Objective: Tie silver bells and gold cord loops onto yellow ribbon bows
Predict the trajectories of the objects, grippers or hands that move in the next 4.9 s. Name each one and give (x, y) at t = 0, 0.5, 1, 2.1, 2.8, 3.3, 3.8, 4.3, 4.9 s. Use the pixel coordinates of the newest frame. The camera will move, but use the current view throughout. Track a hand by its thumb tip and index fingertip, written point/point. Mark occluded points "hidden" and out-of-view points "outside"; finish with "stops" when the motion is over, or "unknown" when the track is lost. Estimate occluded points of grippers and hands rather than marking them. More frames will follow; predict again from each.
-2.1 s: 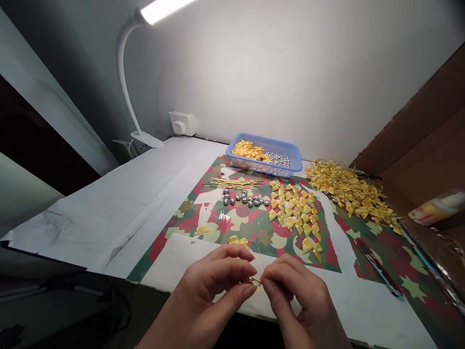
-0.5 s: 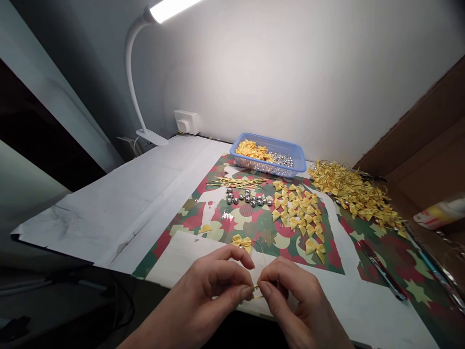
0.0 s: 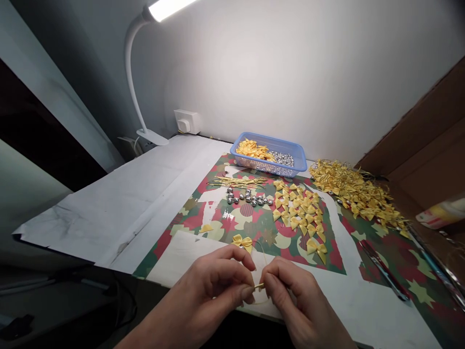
yellow ribbon bow with silver bell: (243, 242) (243, 242) (243, 242) (243, 267) (246, 278) (264, 268) (267, 277) (265, 271) (265, 269)
gold cord loop: (259, 293) (256, 291) (253, 285) (264, 288) (263, 295) (270, 298) (273, 310) (267, 297) (263, 296)
left hand: (253, 286)/(254, 310) (250, 286)/(256, 313) (248, 278)/(251, 304) (236, 261)/(236, 265) (231, 274)/(233, 287) (261, 267)/(261, 267) (277, 286)/(269, 272) (266, 282)/(269, 278) (268, 276)/(266, 268)
right hand: (267, 273)/(267, 302) (262, 287)/(261, 305) (266, 279)/(260, 297) (272, 270)/(267, 286) (270, 276)/(266, 292) (281, 278)/(273, 287) (283, 277)/(274, 285) (281, 280)/(273, 288) (279, 279)/(270, 288)

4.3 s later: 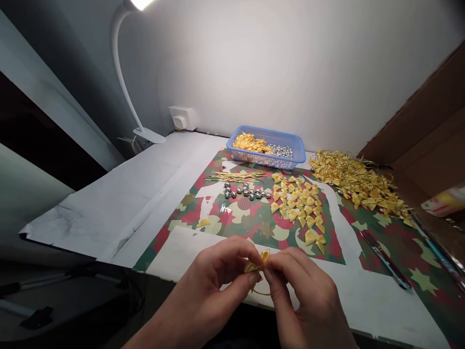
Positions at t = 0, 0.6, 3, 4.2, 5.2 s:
gold cord loop: (260, 289) (255, 288) (251, 295) (258, 281) (254, 292)
left hand: (259, 274)/(261, 271) (260, 269)/(258, 261) (262, 263)/(248, 259) (261, 261)/(246, 257) (261, 270)/(247, 264)
right hand: (275, 272)/(265, 280) (272, 272)/(263, 280) (287, 288)/(274, 290) (279, 276)/(268, 279) (276, 275)/(268, 286)

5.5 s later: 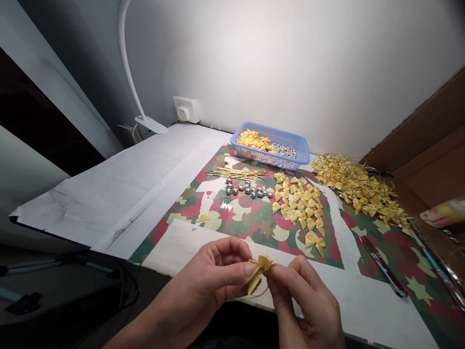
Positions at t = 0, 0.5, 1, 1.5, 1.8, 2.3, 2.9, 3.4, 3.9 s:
yellow ribbon bow with silver bell: (260, 269) (259, 267) (259, 264) (260, 268) (257, 271) (257, 273) (256, 275) (259, 276) (261, 279)
left hand: (262, 267)/(248, 260) (262, 265)/(249, 260) (263, 261)/(249, 260) (263, 264)/(248, 262) (262, 268)/(248, 263) (264, 266)/(249, 263) (261, 268)/(246, 269) (263, 267)/(256, 263) (261, 270)/(264, 273)

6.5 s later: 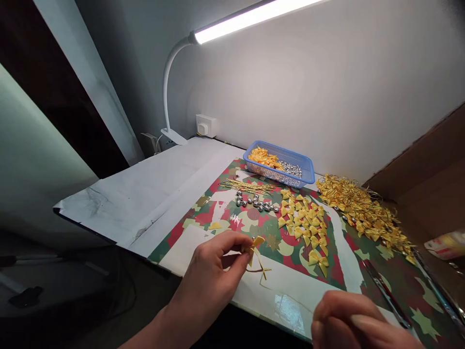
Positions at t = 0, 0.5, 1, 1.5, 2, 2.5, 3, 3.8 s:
yellow ribbon bow with silver bell: (255, 246) (253, 242) (263, 262) (271, 265) (280, 269) (285, 279) (274, 287) (274, 265)
gold cord loop: (254, 269) (259, 269) (252, 267) (260, 264) (267, 261) (263, 294) hidden hidden
left hand: (252, 250)/(257, 251) (245, 253)/(254, 247) (239, 256)/(258, 250) (274, 268)/(271, 234) (287, 280)/(292, 268) (285, 287)/(292, 272) (266, 256)/(289, 283) (279, 265)/(275, 270)

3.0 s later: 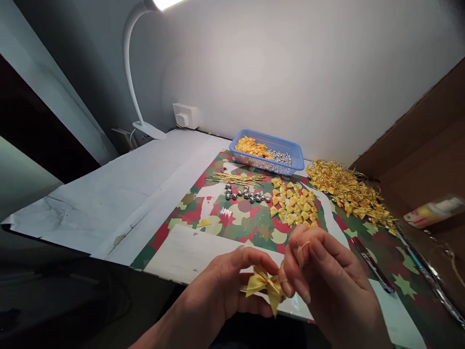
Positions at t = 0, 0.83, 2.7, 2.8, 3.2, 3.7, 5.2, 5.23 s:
yellow ribbon bow with silver bell: (266, 285) (266, 259) (260, 261) (258, 263) (258, 259) (255, 273) (250, 264) (249, 264)
gold cord loop: hidden hidden (246, 284) (245, 281) (237, 268) (239, 292) (240, 282) (239, 282)
left hand: (256, 254)/(282, 277) (271, 260)/(267, 264) (242, 268)/(256, 272) (241, 268)/(256, 274) (235, 268)/(250, 261) (231, 271)/(251, 272) (231, 265)/(243, 277) (231, 265)/(243, 276)
right hand: (312, 238)/(305, 270) (261, 280)/(261, 282) unknown

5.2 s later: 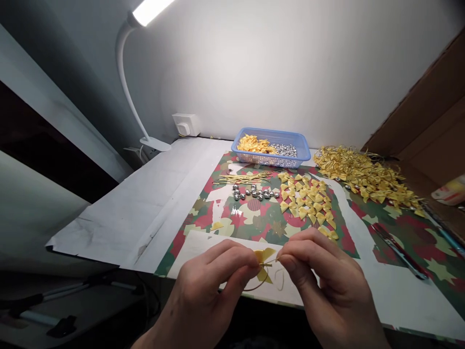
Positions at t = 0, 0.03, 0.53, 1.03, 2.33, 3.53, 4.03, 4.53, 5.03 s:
yellow ribbon bow with silver bell: (263, 262) (263, 262) (265, 265) (265, 263) (272, 268) (266, 253) (265, 261) (262, 263) (263, 268)
gold cord loop: (255, 280) (255, 280) (259, 285) (260, 290) (267, 283) hidden (262, 280) (264, 289) (263, 293)
left hand: (245, 265)/(257, 275) (246, 264)/(257, 275) (247, 270)/(259, 280) (255, 273)/(262, 266) (261, 266)/(271, 280) (262, 273)/(274, 289) (252, 267)/(265, 271) (253, 269)/(265, 273) (248, 278)/(262, 289)
right hand: (287, 256)/(278, 269) (287, 257)/(278, 269) (302, 267)/(301, 298) (302, 297)/(289, 307) (288, 273)/(285, 291) (281, 269)/(268, 271) (278, 269)/(262, 270) (273, 272)/(266, 280) (266, 267)/(266, 289)

